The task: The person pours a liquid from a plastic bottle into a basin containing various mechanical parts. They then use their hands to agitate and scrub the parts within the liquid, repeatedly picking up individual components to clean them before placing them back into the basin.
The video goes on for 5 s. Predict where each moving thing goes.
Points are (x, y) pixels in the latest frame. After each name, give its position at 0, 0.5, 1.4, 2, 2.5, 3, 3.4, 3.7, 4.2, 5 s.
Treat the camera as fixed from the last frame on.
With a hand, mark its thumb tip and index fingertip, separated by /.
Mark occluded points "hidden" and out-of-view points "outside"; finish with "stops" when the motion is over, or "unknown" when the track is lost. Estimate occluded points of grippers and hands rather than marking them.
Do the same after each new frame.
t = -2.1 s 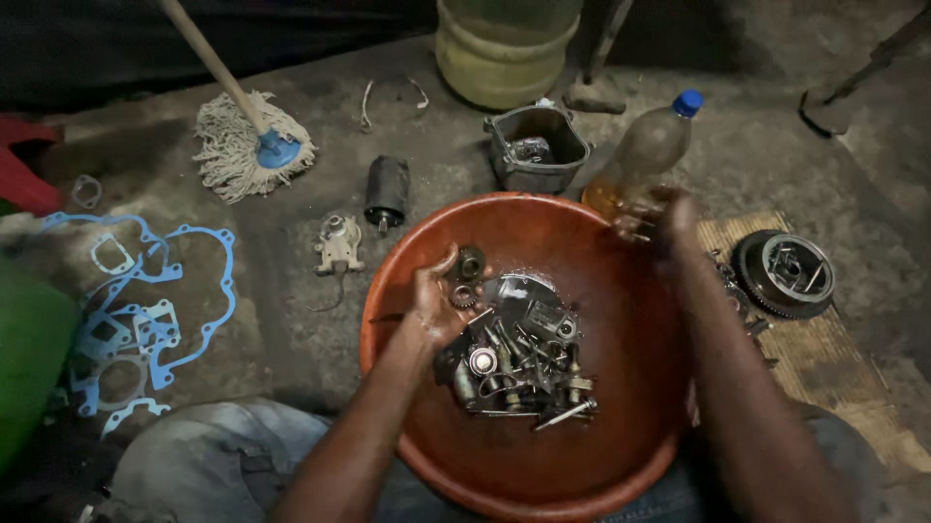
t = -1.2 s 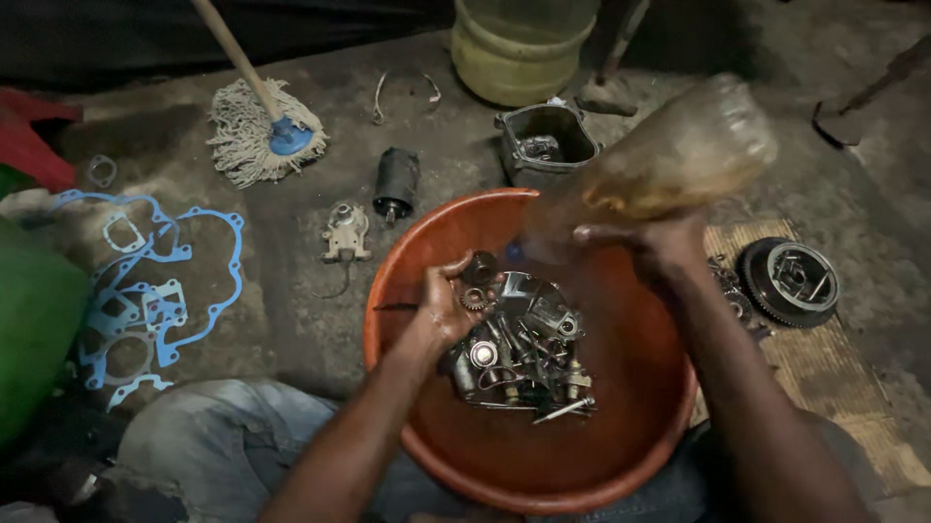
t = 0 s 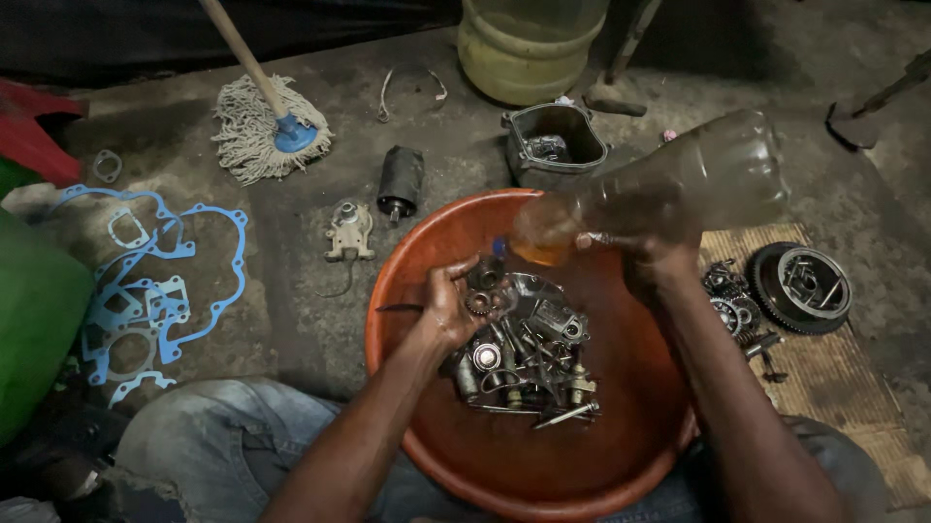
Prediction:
clear plastic bottle with blue cap: (655, 189) (649, 197) (648, 198) (640, 198) (631, 204) (660, 184) (651, 186) (647, 186) (652, 186) (664, 181)
right hand: (651, 222)/(655, 194) (638, 246)/(654, 197) (640, 231)/(645, 199) (629, 243)/(630, 210) (616, 252)/(620, 209) (647, 231)/(658, 192) (632, 240)/(645, 194) (640, 244)/(653, 192) (637, 240)/(649, 195) (654, 221)/(662, 186)

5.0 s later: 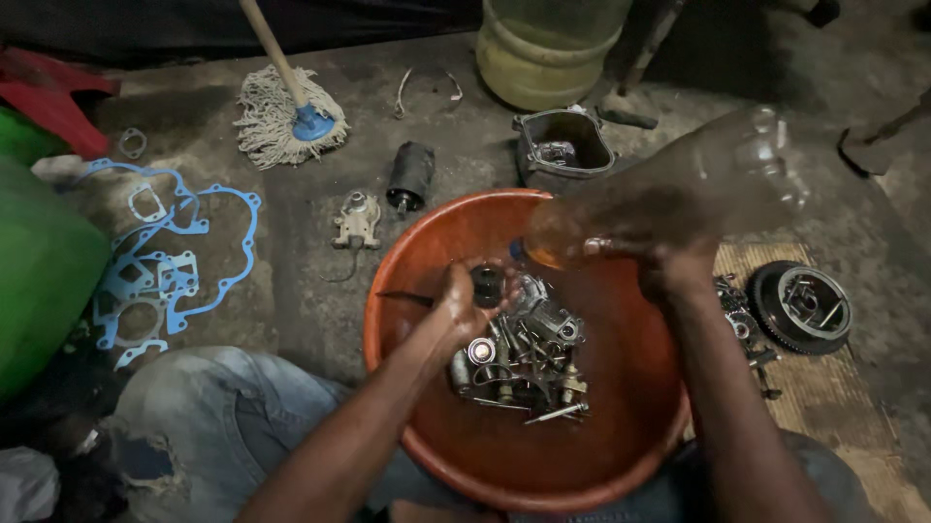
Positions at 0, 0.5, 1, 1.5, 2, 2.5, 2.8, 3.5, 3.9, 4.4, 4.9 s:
clear plastic bottle with blue cap: (666, 192) (651, 197) (644, 196) (638, 200) (638, 204) (656, 191) (655, 192) (684, 178) (668, 165) stops
pair of small metal gears: (487, 285) (491, 286) (494, 283) (494, 283) (494, 284) (494, 280) (500, 264) (530, 240) (502, 226) (511, 247) hidden
left hand: (480, 259)/(498, 265) (478, 252)/(499, 263) (479, 252)/(501, 262) (480, 253)/(505, 257) (482, 254)/(509, 257) (486, 256)/(508, 255) (492, 244)/(509, 245) (521, 218)/(536, 218) (504, 213)/(507, 212) (520, 232)/(520, 237) (508, 276)/(506, 258)
right hand: (655, 231)/(664, 197) (627, 243)/(641, 202) (636, 250)/(638, 200) (606, 251)/(624, 209) (596, 245)/(618, 205) (644, 249)/(654, 198) (640, 231)/(646, 196) (716, 177)/(686, 176) (692, 159)/(663, 154) (671, 191)/(641, 191) (568, 294)/(570, 277)

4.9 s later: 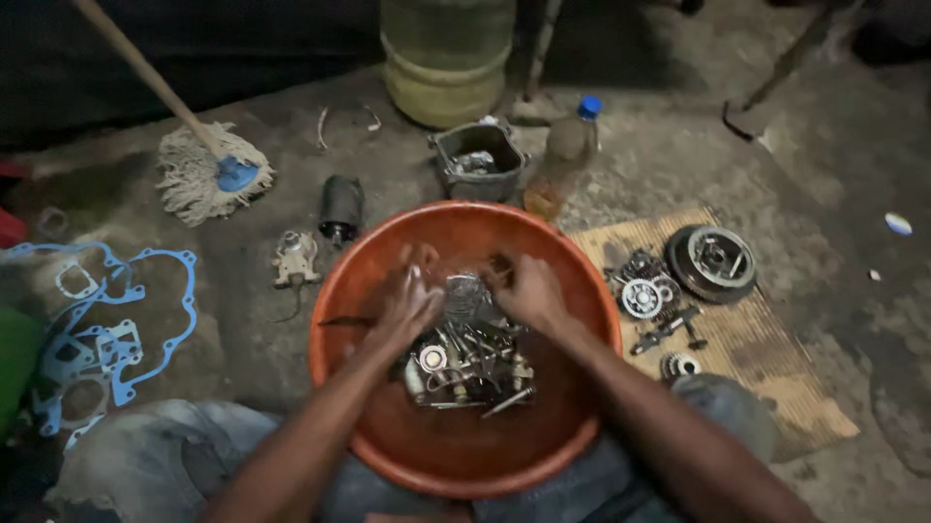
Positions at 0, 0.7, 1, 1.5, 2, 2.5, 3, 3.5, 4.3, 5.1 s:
long black guide arm with eyelet: hidden hidden hidden hidden hidden (409, 334) (412, 311) (417, 297) (404, 299) (438, 313)
dark scrubbing rag: hidden hidden hidden hidden (519, 324) (514, 311) (510, 300) (489, 299) (503, 305) (448, 272)
left hand: (438, 285)/(433, 269) (650, 252)/(631, 238) (626, 249)/(618, 244) (502, 255)/(509, 251) (400, 375)/(405, 352) (415, 328)/(415, 307) (416, 287)/(421, 274) (412, 279)/(423, 272) (406, 266)/(412, 263) (432, 289)/(440, 280)
right hand: (490, 291)/(491, 274) (670, 225)/(680, 219) (673, 219)/(682, 217) (546, 264)/(544, 251) (507, 339)/(507, 312) (520, 327)/(523, 321) (519, 317)/(503, 303) (489, 313)/(497, 296) (517, 320)/(506, 305) (442, 277)/(450, 257)

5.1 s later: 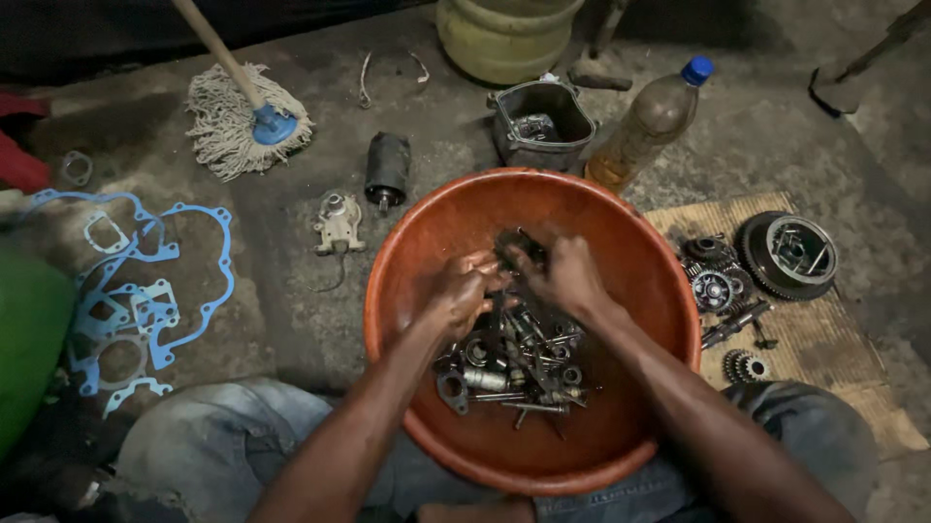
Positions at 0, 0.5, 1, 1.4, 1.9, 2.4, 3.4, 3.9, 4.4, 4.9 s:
long black guide arm with eyelet: (498, 291) (504, 268) (478, 255) (455, 251) (498, 271) (480, 272) (466, 251) (450, 251) (469, 271) (465, 278)
dark scrubbing rag: (521, 250) (525, 270) (511, 291) (528, 320) (530, 250) (559, 235) (501, 306) (568, 277) hidden hidden
left hand: (495, 264)/(501, 254) (494, 270)/(499, 239) (466, 229)/(468, 216) (434, 224)/(446, 216) (489, 252)/(501, 252) (482, 240)/(496, 248) (453, 225)/(470, 217) (442, 219)/(454, 216) (475, 245)/(476, 212) (484, 246)/(488, 223)
right hand: (515, 255)/(523, 233) (514, 264)/(511, 251) (500, 307)/(488, 292) (535, 325)/(506, 310) (519, 252)/(529, 248) (542, 233)/(551, 220) (497, 318)/(487, 309) (586, 263)/(583, 247) (688, 118)/(639, 122) (633, 168)/(640, 141)

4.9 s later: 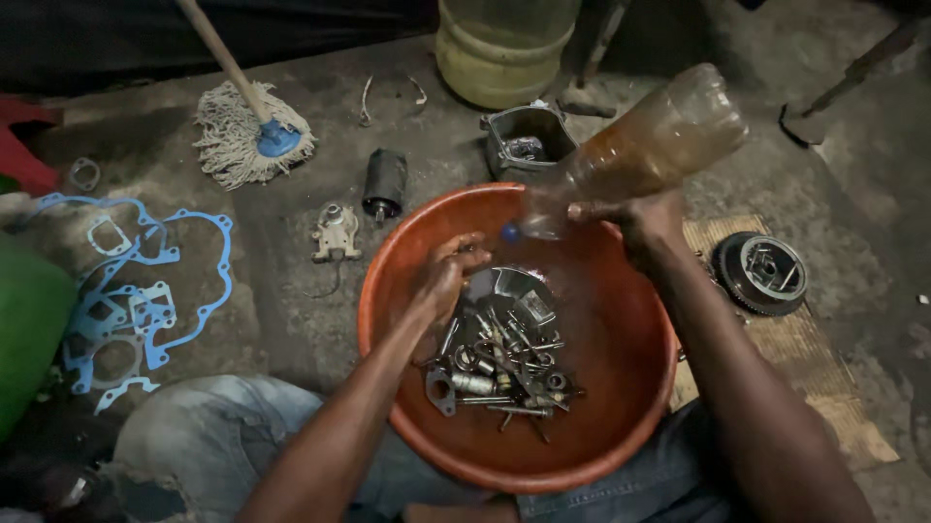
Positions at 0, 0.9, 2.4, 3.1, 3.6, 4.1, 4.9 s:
clear plastic bottle with blue cap: (633, 155) (620, 167) (603, 189) (629, 168) (641, 161) (602, 194) (630, 175)
long black guide arm with eyelet: (457, 291) (456, 282) (461, 268) (467, 270) (470, 274) (464, 267) (470, 258)
left hand: (475, 260)/(479, 238) (472, 240)/(471, 247) (454, 231)/(472, 232) (464, 245)/(460, 242) (460, 251)/(454, 242) (450, 232)/(451, 230) (464, 234)/(457, 218)
right hand: (615, 188)/(623, 164) (614, 212)/(617, 173) (580, 230)/(586, 192) (600, 226)/(626, 189) (606, 212)/(626, 174) (561, 247)/(593, 201) (660, 180)/(622, 181)

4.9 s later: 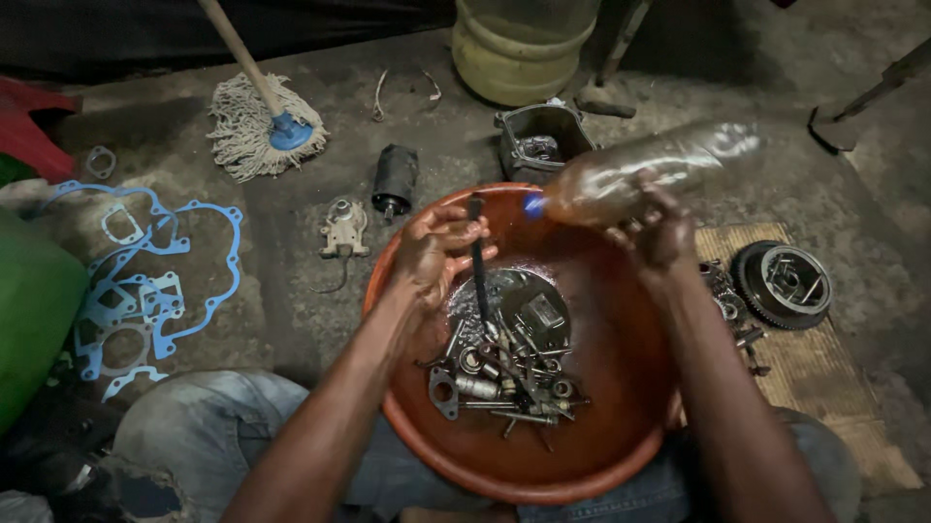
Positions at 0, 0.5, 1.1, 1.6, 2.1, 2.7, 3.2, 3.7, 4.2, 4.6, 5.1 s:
clear plastic bottle with blue cap: (644, 174) (655, 163) (653, 144) stops
long black guide arm with eyelet: (477, 256) (481, 247) (524, 231) (746, 246) (745, 268) (744, 296) stops
dark scrubbing rag: hidden hidden hidden hidden hidden hidden hidden (561, 320) (549, 288) (498, 274) (506, 270)
short brass-coloured shaft: hidden hidden hidden hidden hidden hidden hidden (507, 326) (488, 286) (472, 299) (485, 309)
left hand: (472, 231)/(465, 214) (470, 230)/(476, 212) (518, 233)/(519, 210) (732, 242)/(724, 230) (648, 221)/(649, 223) (490, 356)/(492, 327) (502, 330)/(508, 315) (521, 347)/(500, 325) (476, 253)/(493, 251) (474, 257)/(496, 256) (470, 259)/(496, 264)
right hand: (676, 181)/(636, 180) (680, 164)/(645, 174) (725, 198)/(710, 194) (820, 221)/(820, 227) (747, 212)/(742, 212) (557, 328)/(549, 303) (575, 364)/(573, 347) (570, 334)/(565, 321) (549, 300)/(556, 283) (495, 285)/(517, 252) (498, 289)/(512, 253)

